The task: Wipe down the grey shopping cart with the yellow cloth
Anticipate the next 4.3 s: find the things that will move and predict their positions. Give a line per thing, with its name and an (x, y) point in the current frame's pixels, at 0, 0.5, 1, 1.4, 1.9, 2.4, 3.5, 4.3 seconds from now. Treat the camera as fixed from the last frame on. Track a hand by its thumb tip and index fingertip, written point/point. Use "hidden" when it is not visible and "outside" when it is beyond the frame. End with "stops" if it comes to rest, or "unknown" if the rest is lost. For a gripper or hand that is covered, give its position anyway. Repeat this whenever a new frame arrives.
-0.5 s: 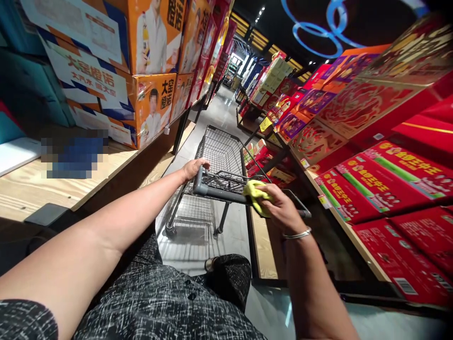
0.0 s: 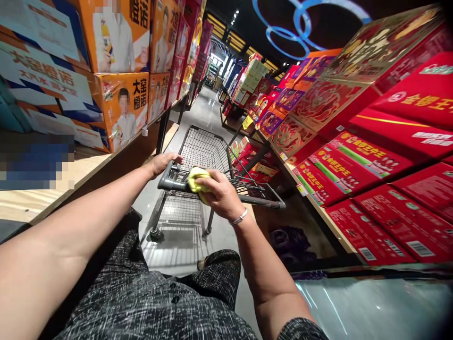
grey wire shopping cart: (203, 165) (202, 163) (201, 160) (199, 168) (203, 164) (203, 169) (208, 171) (218, 186)
yellow cloth: (199, 182) (257, 182) (188, 168) (251, 190) (206, 193) (228, 178) (208, 175) (191, 158)
right hand: (203, 191)/(194, 184) (260, 190)/(256, 185) (194, 176)/(194, 175) (253, 193)/(249, 187) (216, 202)/(206, 201) (229, 183)/(226, 178) (211, 177)/(209, 177) (189, 160)/(189, 161)

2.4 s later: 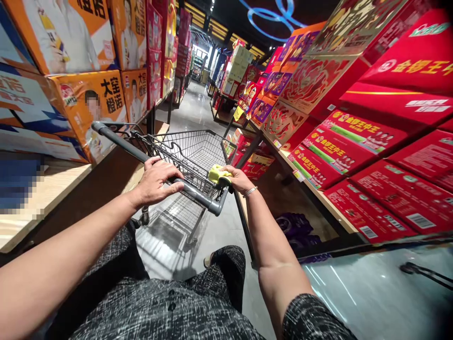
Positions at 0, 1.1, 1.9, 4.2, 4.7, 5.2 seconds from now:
grey wire shopping cart: (188, 168) (195, 169) (209, 184) (201, 167) stops
yellow cloth: (219, 175) (199, 173) (179, 158) (212, 175) (211, 180) (209, 186)
left hand: (184, 185)/(182, 181) (157, 144)/(155, 138) (178, 158)/(171, 150) (161, 134)/(166, 123) unknown
right hand: (221, 180)/(217, 175) (201, 176)/(201, 175) (176, 161)/(177, 161) (212, 181)/(211, 175) unknown

